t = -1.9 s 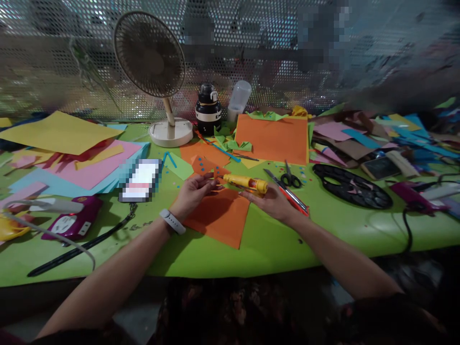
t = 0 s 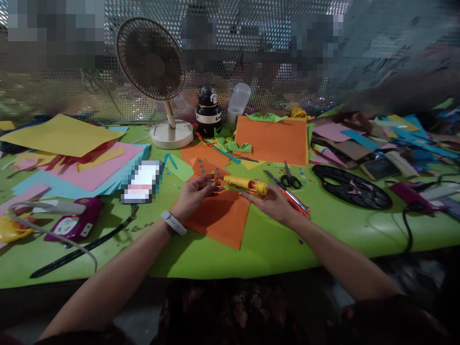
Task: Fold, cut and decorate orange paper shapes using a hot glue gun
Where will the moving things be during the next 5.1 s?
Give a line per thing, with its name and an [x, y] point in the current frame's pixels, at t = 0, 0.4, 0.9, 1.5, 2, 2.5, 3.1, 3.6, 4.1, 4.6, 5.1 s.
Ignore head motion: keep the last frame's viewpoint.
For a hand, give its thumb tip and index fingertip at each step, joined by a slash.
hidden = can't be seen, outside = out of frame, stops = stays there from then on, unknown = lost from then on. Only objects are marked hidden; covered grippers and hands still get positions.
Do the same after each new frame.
yellow hot glue gun: [247, 185] [248, 185] [248, 184] [321, 187] stops
orange paper cutout with blue dots: [208, 171] [209, 170] [209, 171] [205, 168] [201, 168] [169, 153] [163, 148] [151, 144] [145, 143] [156, 150] [155, 151]
square orange paper sheet: [220, 217] [220, 217] [220, 217] [220, 217] [220, 217] [220, 217] [205, 220] [209, 221] stops
left hand: [220, 182]/[217, 180] [220, 182]/[216, 180] [220, 182]/[216, 179] [215, 178]/[210, 177] [210, 177]/[207, 177] [184, 160]/[177, 159] [174, 156]/[168, 154] [166, 152]/[160, 149] [160, 150]/[155, 147] [169, 155]/[165, 155] [168, 156]/[162, 155]
right hand: [241, 196]/[239, 189] [241, 196]/[239, 189] [244, 193]/[248, 192] [317, 194]/[320, 178] [270, 166]/[262, 163] [238, 208]/[234, 188] [234, 249]/[217, 222] [218, 201]/[216, 184] [243, 200]/[242, 178] [311, 196]/[319, 179] [305, 191]/[316, 176]

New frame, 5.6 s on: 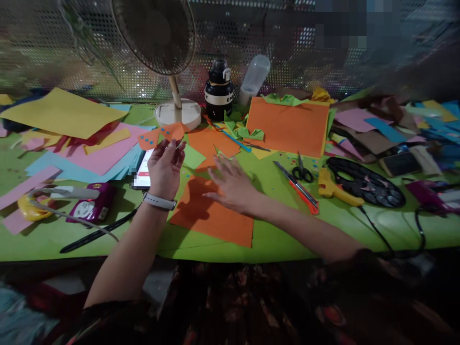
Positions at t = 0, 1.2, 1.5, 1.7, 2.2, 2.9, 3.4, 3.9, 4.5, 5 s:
orange paper cutout with blue dots: [161, 136] [205, 151] [229, 156] [238, 158] [238, 161] [237, 160] [242, 161] stops
left hand: [176, 142]/[169, 142] [218, 159]/[211, 158] [237, 166]/[232, 163] [247, 169]/[240, 165] [247, 171]/[242, 167] [248, 171]/[244, 167] [249, 172]/[244, 169] stops
right hand: [205, 195]/[208, 170] [264, 157]/[248, 158] [272, 159]/[253, 151] [265, 167]/[248, 154] [260, 173]/[244, 158] [255, 178]/[242, 159] [255, 172]/[255, 153] stops

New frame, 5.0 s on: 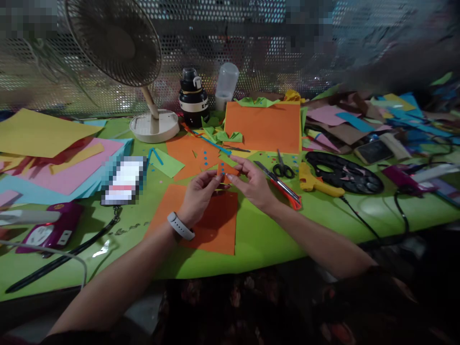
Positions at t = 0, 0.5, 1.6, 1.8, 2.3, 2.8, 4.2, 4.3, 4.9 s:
orange paper cutout with blue dots: [216, 166] [217, 167] [218, 167] [218, 168] [214, 169] [227, 151] hidden hidden hidden
square orange paper sheet: [197, 218] [197, 218] [197, 218] [197, 218] [197, 218] [197, 218] [197, 218] [197, 218] [216, 231]
left hand: [225, 176]/[222, 175] [227, 178]/[222, 176] [227, 178]/[223, 176] [225, 178]/[223, 176] [226, 175]/[223, 181] [201, 160]/[204, 163] [187, 150]/[193, 162] [176, 142]/[184, 154] [210, 167]/[211, 165]
right hand: [227, 176]/[228, 157] [228, 175]/[228, 157] [229, 175]/[228, 157] [231, 172]/[229, 156] [232, 171]/[229, 154] [241, 157]/[239, 144] [229, 162]/[243, 171] [222, 199]/[233, 198] [252, 238]/[232, 232]

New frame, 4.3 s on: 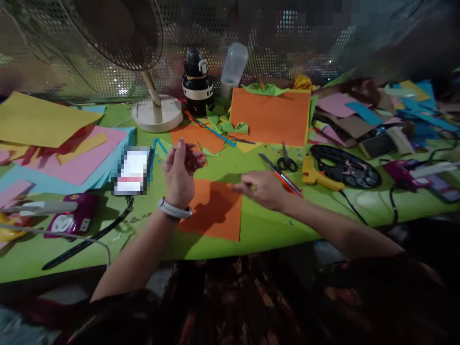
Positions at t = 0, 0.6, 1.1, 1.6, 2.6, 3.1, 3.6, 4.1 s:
square orange paper sheet: [206, 209] [225, 218] [373, 128] [384, 120] [341, 114] [231, 190] [230, 183] [230, 182]
left hand: [187, 135]/[193, 146] [219, 159]/[218, 157] [258, 225]/[235, 186] [270, 237]/[272, 197] [243, 158]/[237, 147] [224, 226]/[235, 192] [230, 190]/[213, 196] [228, 188]/[219, 190]
right hand: [231, 191]/[239, 188] [256, 225]/[238, 219] [359, 171]/[380, 158] [366, 167]/[396, 155] [338, 165]/[347, 156] [249, 201]/[237, 200] [243, 176]/[249, 175] [238, 174]/[245, 171]

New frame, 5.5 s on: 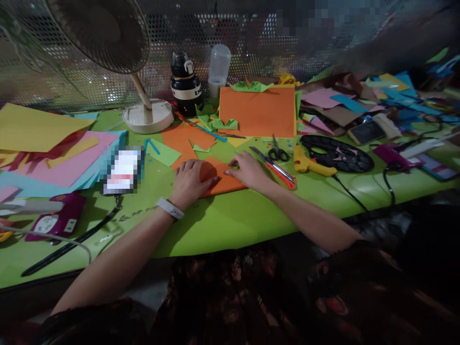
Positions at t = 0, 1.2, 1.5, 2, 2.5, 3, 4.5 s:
square orange paper sheet: [217, 177] [217, 151] [213, 152] [209, 150] [210, 149] [196, 140] [198, 142]
left hand: [217, 178]/[206, 163] [171, 143]/[187, 139] [216, 167]/[208, 153] [211, 164]/[205, 156] [211, 164]/[204, 154] [196, 153]/[188, 148] [194, 151]/[187, 150]
right hand: [225, 171]/[230, 168] [232, 150]/[234, 138] [230, 151]/[233, 137] [229, 149]/[235, 158] [230, 148]/[234, 156] [253, 125]/[241, 135] [227, 149]/[226, 152]

